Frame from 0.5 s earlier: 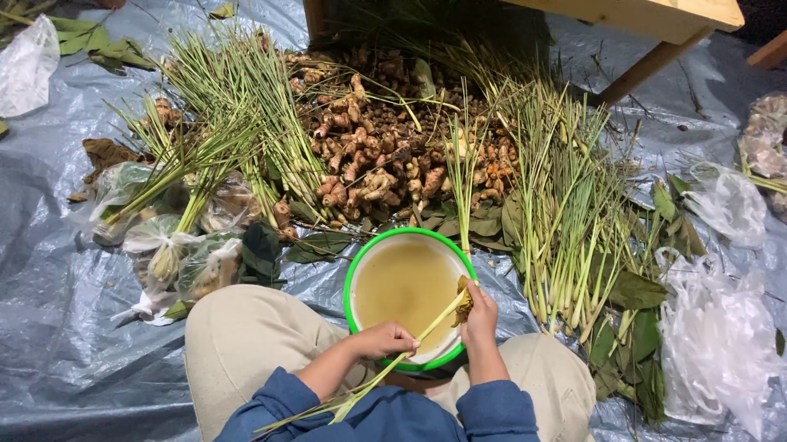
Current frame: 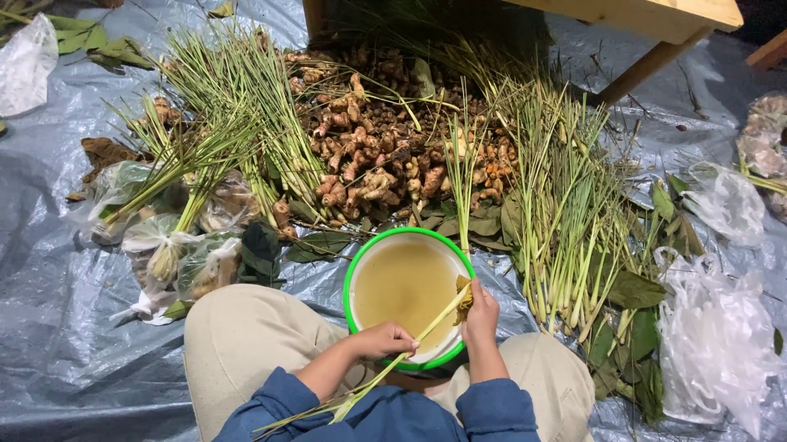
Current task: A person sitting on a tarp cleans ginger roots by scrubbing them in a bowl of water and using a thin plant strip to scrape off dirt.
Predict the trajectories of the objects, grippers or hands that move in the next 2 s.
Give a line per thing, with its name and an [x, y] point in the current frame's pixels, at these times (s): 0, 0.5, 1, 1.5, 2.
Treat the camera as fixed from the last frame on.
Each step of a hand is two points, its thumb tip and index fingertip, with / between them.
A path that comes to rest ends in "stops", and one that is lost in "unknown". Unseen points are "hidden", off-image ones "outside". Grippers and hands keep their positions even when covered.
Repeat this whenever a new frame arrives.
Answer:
lemongrass stalk: [405, 352] [405, 344] [399, 332] stops
yellow-brown scrubbing cloth: [464, 301] [451, 298] [421, 315] [412, 325] [414, 324]
left hand: [416, 347]/[404, 358] [413, 333]/[404, 349] [409, 318]/[402, 333] stops
right hand: [478, 279]/[467, 281] [469, 284]/[458, 286] [427, 291]/[423, 302] [409, 301]/[409, 307] [414, 298]/[414, 306]

